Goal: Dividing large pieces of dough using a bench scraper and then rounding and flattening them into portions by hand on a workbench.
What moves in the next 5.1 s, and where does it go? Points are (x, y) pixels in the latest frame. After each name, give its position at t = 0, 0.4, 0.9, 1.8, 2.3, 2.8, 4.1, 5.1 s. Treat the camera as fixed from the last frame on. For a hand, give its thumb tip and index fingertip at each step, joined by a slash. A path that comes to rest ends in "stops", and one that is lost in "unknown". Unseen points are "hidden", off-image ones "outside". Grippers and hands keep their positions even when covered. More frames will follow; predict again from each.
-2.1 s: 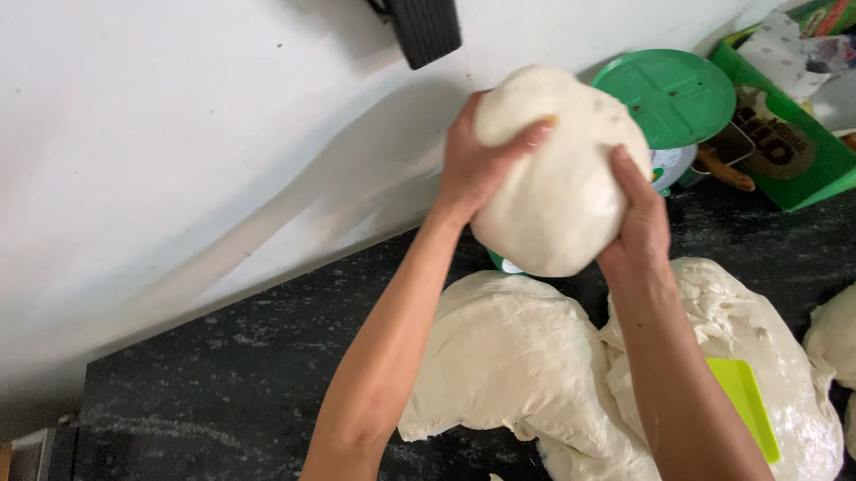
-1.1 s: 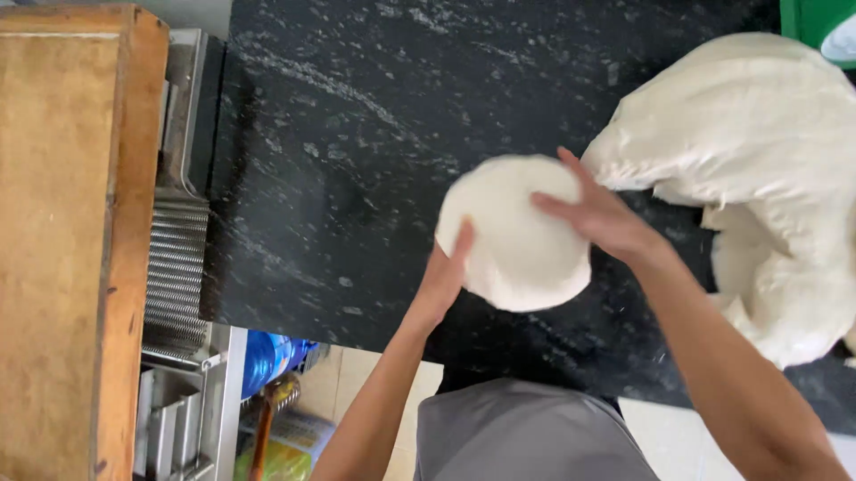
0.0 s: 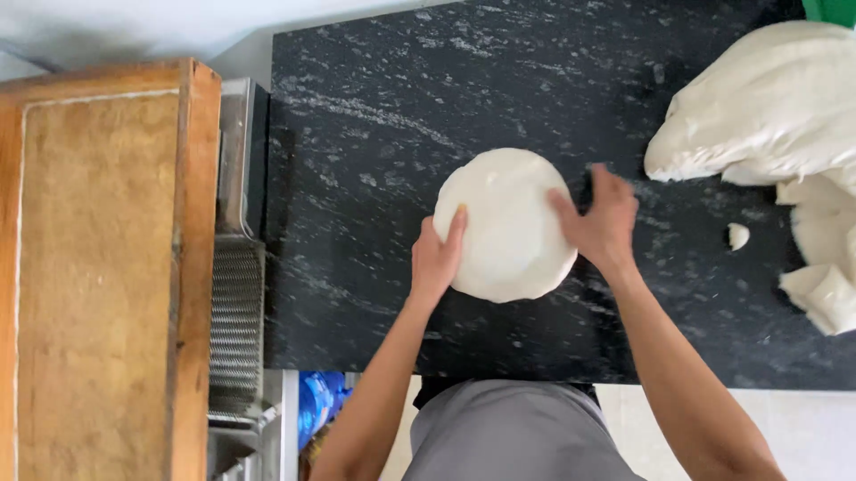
smooth round dough portion: (507, 224) (537, 210) (489, 206) (402, 153) (337, 111) (342, 95) (352, 97) (335, 80)
left hand: (467, 209)/(458, 209) (536, 160)/(501, 156) (441, 195)/(452, 197) (350, 123)/(383, 130) (289, 106)/(283, 118) (339, 39)/(336, 9) (318, 33)/(298, 11) (331, 88)/(318, 67)
right hand: (555, 195)/(574, 186) (586, 247)/(612, 239) (511, 178)/(530, 175) (440, 120)/(441, 127) (387, 64)/(406, 50) (333, 116)/(320, 42) (320, 71)/(302, 17) (346, 94)/(330, 44)

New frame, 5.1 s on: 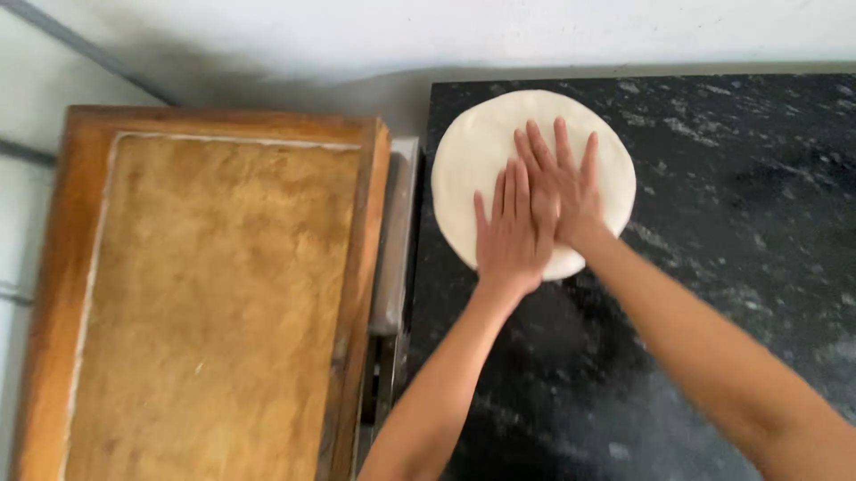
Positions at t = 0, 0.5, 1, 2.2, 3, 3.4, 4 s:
smooth round dough portion: (532, 184) (544, 204) (546, 197) (557, 207) (540, 185) (545, 191) (573, 166)
left hand: (556, 209)/(521, 169) (607, 264)/(579, 213) (568, 144)/(537, 111) (506, 181)/(475, 149) (559, 197)/(535, 157) (576, 220)/(558, 180) (531, 235)/(506, 194)
right hand: (524, 192)/(524, 136) (555, 177)/(564, 127) (535, 166)/(540, 107) (489, 179)/(496, 117) (544, 152)/(547, 106) (550, 176)/(551, 136) (576, 253)/(583, 210)

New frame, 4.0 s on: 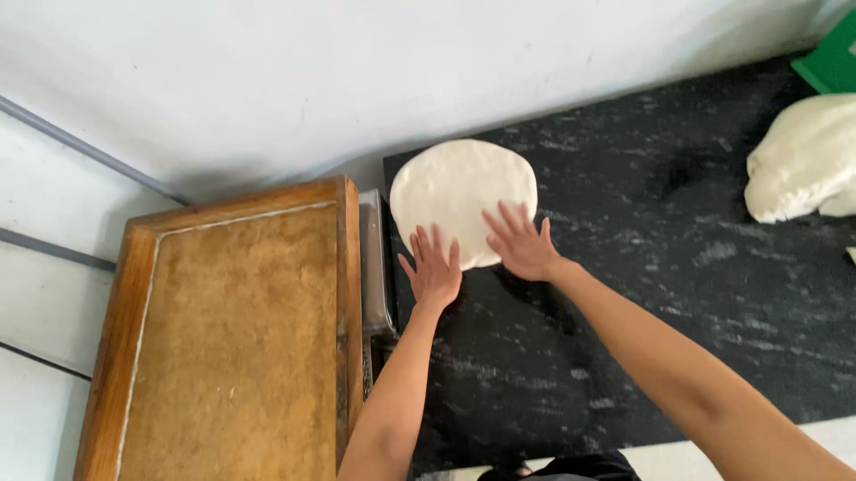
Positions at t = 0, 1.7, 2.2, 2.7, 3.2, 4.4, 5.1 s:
lime green bench scraper: hidden outside outside outside outside (705, 163) (810, 106)
large irregular dough mass: (805, 158) (805, 158) (805, 158) (805, 158) (805, 158) outside outside
right hand: (492, 250)/(487, 219) outside outside outside outside (732, 153)/(715, 155) (808, 101)/(832, 97)

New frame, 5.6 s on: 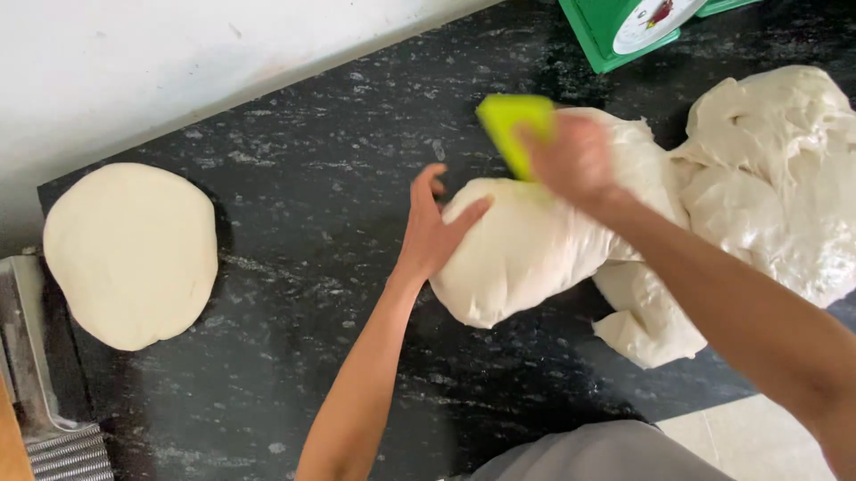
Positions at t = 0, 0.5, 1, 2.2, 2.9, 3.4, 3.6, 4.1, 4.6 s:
round dough portion: (515, 250) (527, 252) (486, 291) (424, 307) (457, 321) (451, 320) (451, 318) (463, 290) (469, 329)
lime green bench scraper: (518, 131) (597, 193) (535, 186) (513, 324) (718, 185) (768, 181) stops
large irregular dough mass: (629, 220) (654, 239) stops
left hand: (486, 206)/(458, 187) (536, 201)/(522, 190) (443, 252)/(421, 219) (384, 279)/(370, 266) (402, 318)/(360, 312) (422, 270)/(400, 262) (424, 268)/(401, 262) (414, 254)/(400, 239) (421, 321)/(397, 292)
right hand: (524, 143)/(553, 152) (593, 191)/(616, 195) (539, 194)/(552, 205) (511, 300)/(514, 296) (715, 170)/(729, 171) outside outside (526, 198)/(515, 170) (487, 279)/(486, 243)

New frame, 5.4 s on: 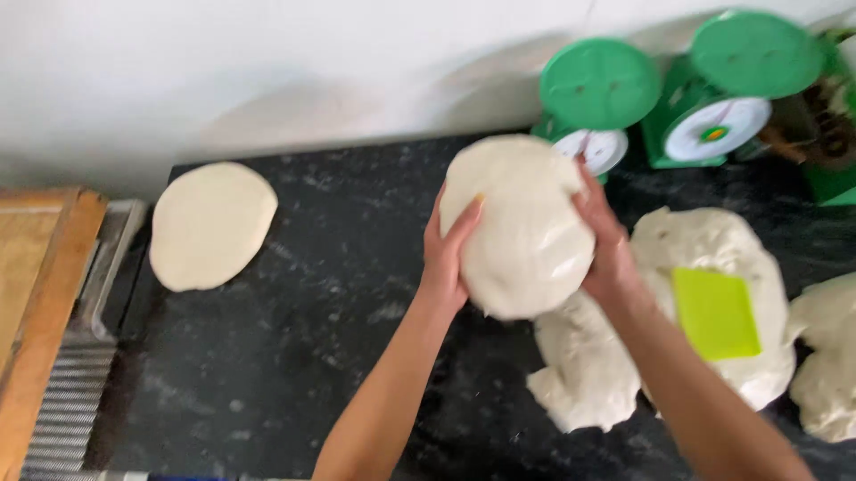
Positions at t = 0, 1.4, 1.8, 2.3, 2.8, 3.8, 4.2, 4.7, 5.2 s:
round dough portion: (518, 224) (620, 58) (631, 62) (624, 58) (690, 23) (398, 364) (420, 357) (433, 360) (432, 358)
lime green bench scraper: (716, 313) (716, 313) (716, 313) (716, 313) (716, 313) (759, 279) (759, 290) (478, 304) (553, 302)
thin dough strip: hidden hidden hidden hidden hidden hidden hidden (434, 296) (483, 291)
left hand: (478, 206)/(465, 175) (579, 29)/(529, 34) (572, 31)/(533, 40) (590, 21)/(566, 31) (700, 23)/outside (406, 337)/(399, 304) (451, 319)/(448, 299) (463, 321)/(467, 305) (475, 323)/(473, 287)
right hand: (579, 195)/(566, 161) (704, 7)/outside outside outside (765, 22)/(718, 4) (742, 296)/(749, 286) (729, 301)/(734, 302) (478, 316)/(494, 317) (541, 296)/(562, 317)

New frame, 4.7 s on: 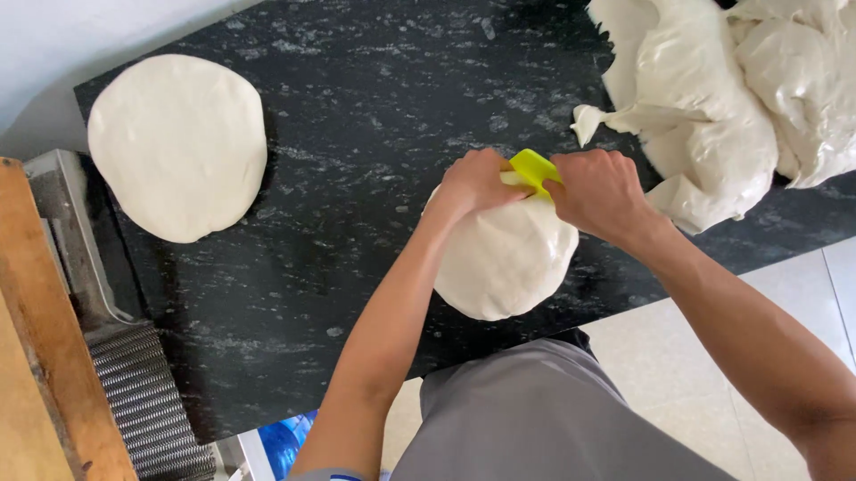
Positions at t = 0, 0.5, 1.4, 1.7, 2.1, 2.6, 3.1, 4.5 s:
round dough portion: (504, 250) (500, 248) (486, 252) (500, 245) (504, 267) (495, 259) (352, 311) (212, 385)
lime green bench scraper: (535, 171) (630, 139) (778, 118) (813, 116) (813, 116) (813, 116) hidden hidden
thin dough strip: (514, 178) (582, 149) (621, 107) (621, 107) (621, 107) (621, 107) hidden hidden
left hand: (530, 196)/(518, 178) (545, 193)/(518, 154) (482, 181)/(464, 154) (485, 185)/(456, 165) (484, 221)/(483, 218) (472, 239)/(434, 233) (285, 325)/(297, 298) (150, 405)/(186, 384)
right hand: (546, 185)/(563, 179) (621, 136)/(643, 152) (779, 116)/(855, 97) (590, 222)/(607, 205) (567, 215)/(553, 226) (562, 240)/(555, 231) (387, 257)/(372, 251) (182, 349)/(225, 315)

